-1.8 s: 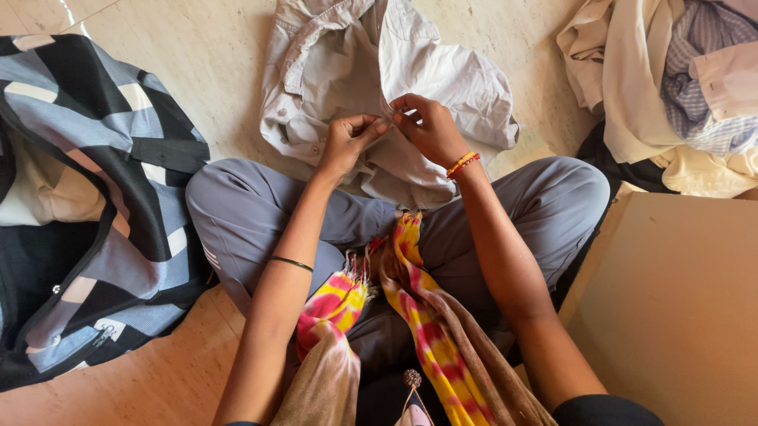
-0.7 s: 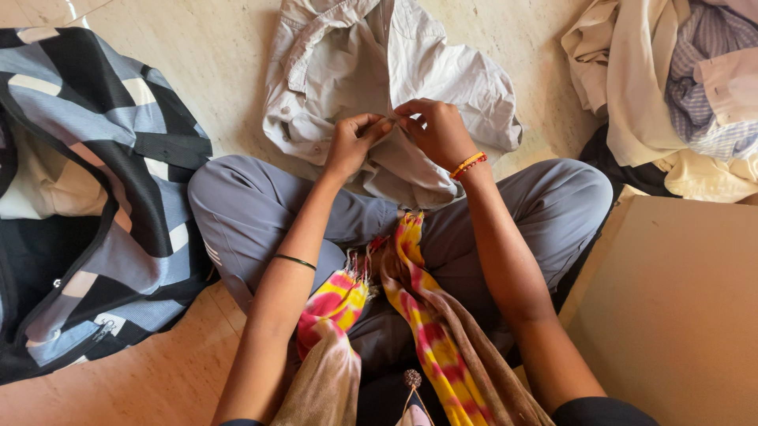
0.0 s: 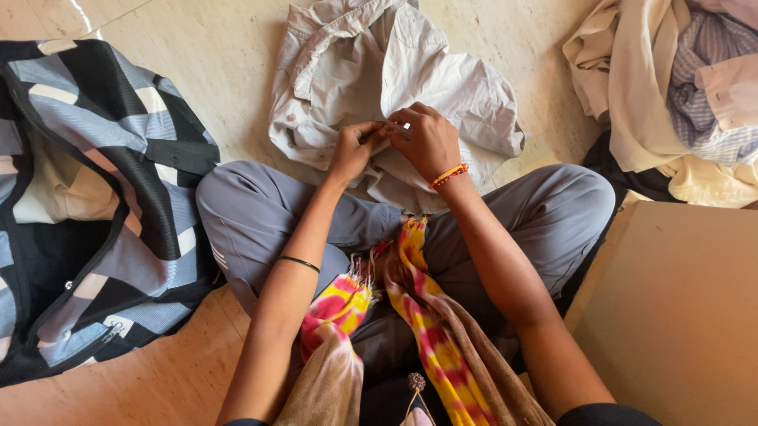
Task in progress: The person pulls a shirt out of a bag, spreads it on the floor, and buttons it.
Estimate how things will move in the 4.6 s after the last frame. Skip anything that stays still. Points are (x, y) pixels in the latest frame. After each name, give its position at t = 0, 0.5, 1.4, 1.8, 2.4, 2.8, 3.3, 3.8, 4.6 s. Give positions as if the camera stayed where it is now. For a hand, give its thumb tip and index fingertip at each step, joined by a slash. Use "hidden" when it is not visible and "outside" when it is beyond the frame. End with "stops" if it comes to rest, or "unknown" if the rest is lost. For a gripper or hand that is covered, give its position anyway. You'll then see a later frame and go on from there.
left hand: (385, 131)/(391, 131) (378, 119)/(384, 130) (374, 120)/(380, 130) (370, 123)/(374, 131) (378, 124)/(383, 131) (381, 124)/(380, 123) (380, 128)/(379, 116) stops
right hand: (392, 134)/(391, 121) (390, 133)/(384, 131) (385, 126)/(390, 129) (383, 136)/(380, 136) (381, 136)/(382, 123) (386, 133)/(383, 123) (390, 129)/(391, 117) stops

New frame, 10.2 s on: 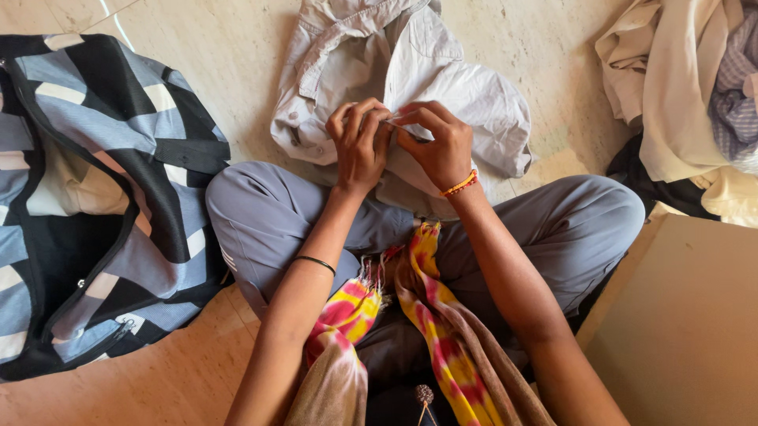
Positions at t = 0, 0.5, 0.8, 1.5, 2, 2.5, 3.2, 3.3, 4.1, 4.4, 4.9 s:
light grey button-up shirt: (402, 85) (394, 84) (396, 86) (387, 89) (393, 90) (398, 94) (406, 86) (409, 86) (419, 85) (415, 84) (420, 80)
left hand: (387, 123)/(388, 114) (395, 123)/(390, 108) (394, 122)/(393, 104) (392, 122)/(394, 110) (391, 125)/(390, 113) (391, 121)/(392, 113) (394, 128)/(396, 118) (394, 134)/(397, 117) (372, 125)/(370, 117) (388, 142)/(383, 128) (391, 126)/(385, 124)
right hand: (402, 128)/(399, 119) (402, 117)/(403, 98) (403, 118)/(401, 105) (400, 126)/(394, 118) (406, 122)/(405, 109) (411, 123)/(408, 113) (405, 126)/(409, 120) (405, 128)/(407, 120) (436, 122)/(429, 110) (430, 122)/(426, 102) (418, 106)/(413, 96)

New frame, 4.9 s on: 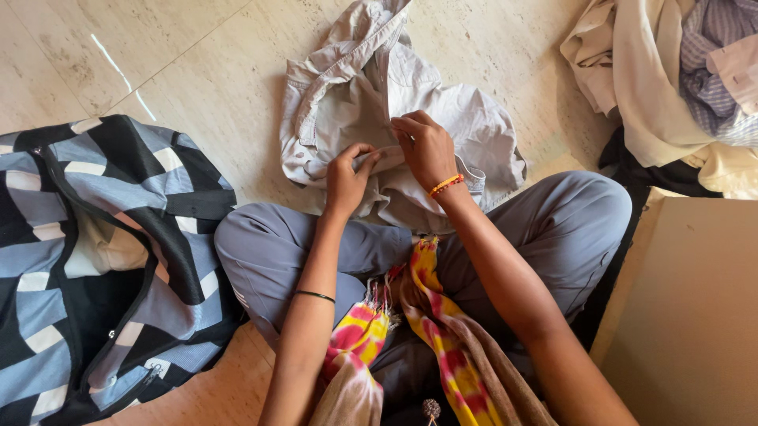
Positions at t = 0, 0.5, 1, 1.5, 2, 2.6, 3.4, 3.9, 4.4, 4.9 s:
right hand: (400, 132)/(395, 124) (390, 141)/(383, 131) (391, 142)/(384, 138) (394, 142)/(386, 133) (400, 140)/(387, 130) (400, 143)/(385, 134) (384, 145)/(383, 140) (380, 151)/(382, 140) (381, 147)/(384, 144) (380, 149)/(387, 145)

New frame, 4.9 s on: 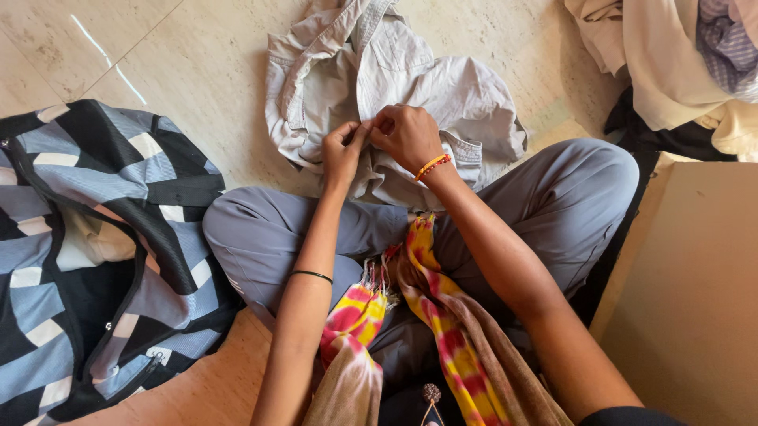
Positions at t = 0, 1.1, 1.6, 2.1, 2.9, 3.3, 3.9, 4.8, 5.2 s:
left hand: (367, 123)/(372, 128) (361, 117)/(364, 124) (359, 118)/(352, 105) (365, 123)/(356, 102) (379, 129)/(365, 130) (371, 128)/(364, 128) (364, 122)/(351, 128) (362, 122)/(347, 132) (360, 121)/(346, 121)
right hand: (373, 130)/(381, 125) (372, 134)/(373, 119) (373, 125)/(376, 118) (375, 121)/(375, 111) (378, 108)/(375, 108) (375, 111)/(374, 108) (375, 119)/(372, 111) (376, 127)/(368, 114) (372, 133)/(371, 123)

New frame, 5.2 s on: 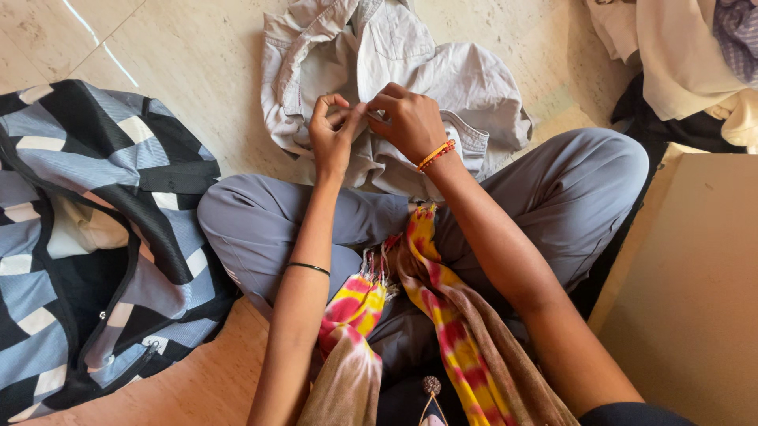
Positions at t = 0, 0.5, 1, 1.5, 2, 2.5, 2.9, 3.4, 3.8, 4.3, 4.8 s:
left hand: (360, 108)/(346, 108) (362, 111)/(341, 110) (357, 112)/(332, 109) (354, 109)/(330, 110) (356, 104)/(338, 93) (359, 108)/(350, 76) (362, 108)/(347, 85) (357, 100)/(356, 98) (366, 106)/(357, 94) (358, 102)/(353, 93) (359, 111)/(358, 104)
right hand: (372, 120)/(372, 110) (371, 123)/(370, 107) (370, 117)/(367, 104) (373, 125)/(368, 102) (373, 116)/(367, 105) (375, 106)/(374, 98) (372, 96)/(373, 94) (375, 98)/(369, 88) (376, 94)/(372, 88) (373, 97)/(369, 89) (365, 114)/(374, 96)

